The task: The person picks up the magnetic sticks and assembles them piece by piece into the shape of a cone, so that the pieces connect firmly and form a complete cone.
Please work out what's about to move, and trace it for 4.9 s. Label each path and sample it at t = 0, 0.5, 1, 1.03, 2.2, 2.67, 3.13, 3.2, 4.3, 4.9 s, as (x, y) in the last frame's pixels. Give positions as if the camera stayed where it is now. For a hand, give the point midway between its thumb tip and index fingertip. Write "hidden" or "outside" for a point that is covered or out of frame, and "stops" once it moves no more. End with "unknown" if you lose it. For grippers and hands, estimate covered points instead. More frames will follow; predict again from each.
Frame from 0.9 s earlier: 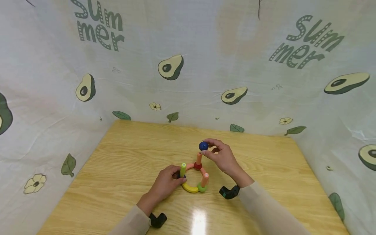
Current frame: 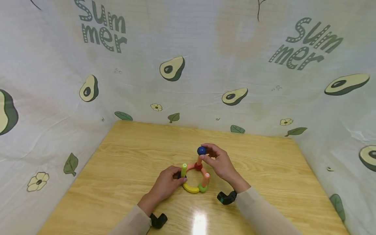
blue magnetic ball: (201, 151) (201, 152) (201, 152) (201, 152) (195, 158) stops
left hand: (187, 178) (186, 177) (185, 172) (185, 172) (190, 168) (190, 169) (190, 169) (190, 169) (189, 169) (194, 160)
right hand: (201, 153) (202, 153) (202, 154) (202, 154) (196, 160) (193, 162) (194, 162) (194, 162) (205, 180) (203, 175)

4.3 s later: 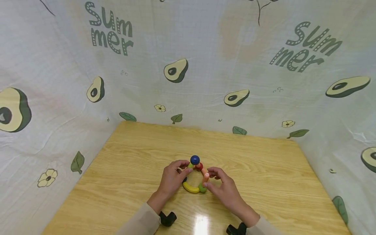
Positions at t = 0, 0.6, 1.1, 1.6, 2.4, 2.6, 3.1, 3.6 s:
straight pink magnetic stick: (206, 179) (206, 174) (203, 170) stops
left hand: (192, 169) (196, 160) (199, 158) (199, 159) (200, 159) (200, 158) (187, 170) (187, 176)
right hand: (207, 179) (206, 174) (202, 170) (200, 169) (201, 169) (202, 169) (206, 176) (206, 180)

